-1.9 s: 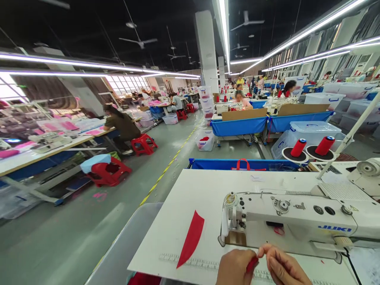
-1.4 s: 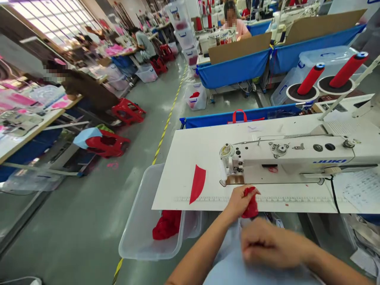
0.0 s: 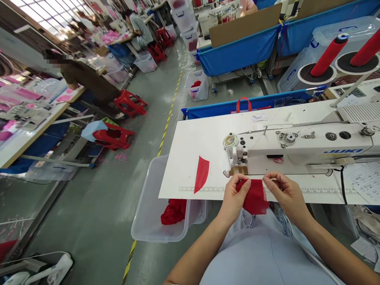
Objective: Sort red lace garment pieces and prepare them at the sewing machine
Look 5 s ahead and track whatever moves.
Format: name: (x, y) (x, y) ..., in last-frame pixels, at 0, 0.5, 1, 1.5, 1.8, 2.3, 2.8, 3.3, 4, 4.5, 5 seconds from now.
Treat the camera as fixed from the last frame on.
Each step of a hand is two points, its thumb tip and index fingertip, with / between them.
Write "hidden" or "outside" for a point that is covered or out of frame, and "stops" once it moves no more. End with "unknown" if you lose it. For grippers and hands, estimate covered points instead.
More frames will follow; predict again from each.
red lace fabric piece: (255, 196) (253, 194) (251, 197) (251, 199) (251, 199) (250, 196) (250, 200) (248, 201) (247, 203) stops
dark thread snips: hidden hidden (282, 188) (278, 197) (278, 186) hidden hidden hidden (274, 184) hidden hidden
left hand: (252, 179)/(248, 184) (248, 175)/(247, 181) (256, 178)/(254, 178) (256, 179)/(253, 181) (257, 180)/(254, 182) (251, 176)/(252, 178) (254, 178)/(251, 178) (254, 178)/(251, 180) stops
right hand: (263, 177)/(263, 183) (264, 175)/(261, 178) (263, 179)/(262, 177) (266, 172)/(268, 178) (259, 177)/(260, 182) (258, 176)/(258, 181) (256, 174)/(257, 181) (259, 178)/(257, 177) (256, 177)/(257, 177) (268, 185)/(253, 177) (271, 188)/(250, 174)

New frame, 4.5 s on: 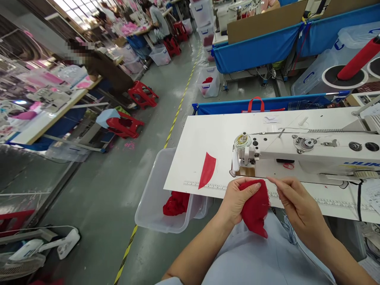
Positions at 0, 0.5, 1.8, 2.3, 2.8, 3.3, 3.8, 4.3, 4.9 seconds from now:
red lace fabric piece: (256, 207) (254, 207) (255, 208) (253, 202) (257, 207) (256, 208) (255, 203) (256, 197) (256, 209)
dark thread snips: hidden hidden hidden hidden (286, 217) (294, 216) (292, 205) (291, 196) (289, 212)
right hand: (281, 191)/(266, 180) (284, 194)/(264, 178) (279, 194)/(261, 183) (282, 192)/(260, 179) (270, 189)/(261, 183) (278, 186)/(272, 179) (278, 193)/(262, 184) (273, 187)/(270, 185) (276, 180)/(276, 187)

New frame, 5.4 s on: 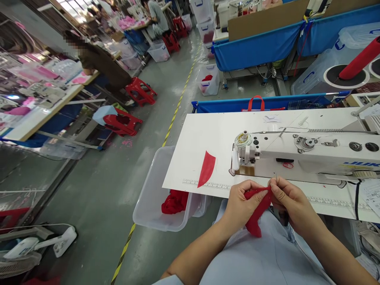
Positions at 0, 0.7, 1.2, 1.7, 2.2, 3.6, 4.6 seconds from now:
red lace fabric piece: (258, 209) (256, 208) (262, 202) (256, 192) (262, 193) (266, 197) (259, 201)
dark thread snips: (284, 217) hidden hidden (276, 201) (284, 208) hidden hidden
left hand: (271, 189)/(265, 194) (269, 189)/(263, 192) (270, 187)/(271, 187) (255, 194)/(251, 182) (253, 187)/(250, 186) (262, 179)/(263, 190) (267, 182)/(264, 187)

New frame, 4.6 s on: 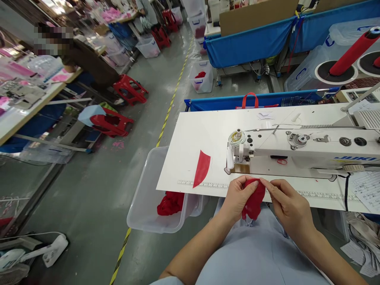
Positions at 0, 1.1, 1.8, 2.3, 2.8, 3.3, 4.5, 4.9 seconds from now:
dark thread snips: hidden hidden hidden (285, 211) (283, 215) (281, 218) (279, 216) (279, 196)
left hand: (262, 180)/(258, 185) (262, 181)/(259, 184) (262, 180)/(259, 184) (261, 181)/(258, 185) (262, 182)/(260, 186) (261, 183)/(258, 188) (260, 183)/(258, 189) (268, 199)/(267, 191)
right hand: (275, 191)/(257, 179) (272, 189)/(256, 181) (272, 189)/(256, 179) (271, 184)/(264, 176) (271, 191)/(256, 183) (264, 189)/(259, 182) (267, 186)/(263, 180) (265, 186)/(265, 192)

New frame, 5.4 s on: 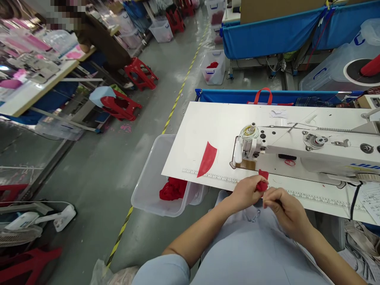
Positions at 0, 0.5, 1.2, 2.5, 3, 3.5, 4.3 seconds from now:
red lace fabric piece: (262, 183) (263, 185) (269, 192) (259, 185) (257, 183) (260, 191) (259, 193)
left hand: (265, 192)/(268, 186) (262, 174)/(259, 171) (262, 196)/(266, 183) (255, 185)/(253, 179) (258, 177)/(257, 178) (259, 178)/(257, 183) (268, 185)/(262, 185)
right hand: (269, 198)/(269, 207) (250, 228)/(258, 236) (277, 175)/(277, 181) (272, 177)/(269, 181) (267, 181)/(265, 177) (270, 176)/(267, 187) (267, 180)/(266, 190)

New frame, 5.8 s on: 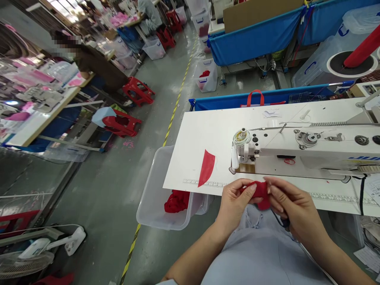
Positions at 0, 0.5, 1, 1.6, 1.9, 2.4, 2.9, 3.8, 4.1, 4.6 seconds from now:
red lace fabric piece: (260, 193) (257, 187) (260, 186) (263, 193) (265, 203) (260, 202) (257, 204) (256, 201) (246, 197) (244, 186)
dark thread snips: (286, 222) hidden hidden hidden (291, 219) (285, 218) (278, 216) hidden hidden (270, 237)
left hand: (259, 185)/(258, 187) (258, 183)/(260, 186) (262, 187)/(265, 191) (269, 189)/(268, 196) (266, 197)/(260, 214) (259, 196)/(263, 203) (258, 197)/(261, 211) (254, 194)/(255, 205) (256, 199)/(251, 198) (245, 183)/(249, 186)
right hand: (273, 185)/(266, 177) (270, 190)/(265, 186) (268, 186)/(266, 188) (272, 182)/(272, 188) (289, 174)/(295, 187) (260, 191)/(252, 188) (266, 188)/(270, 199) (259, 189)/(254, 193) (265, 187)/(274, 201) (250, 193)/(265, 204)

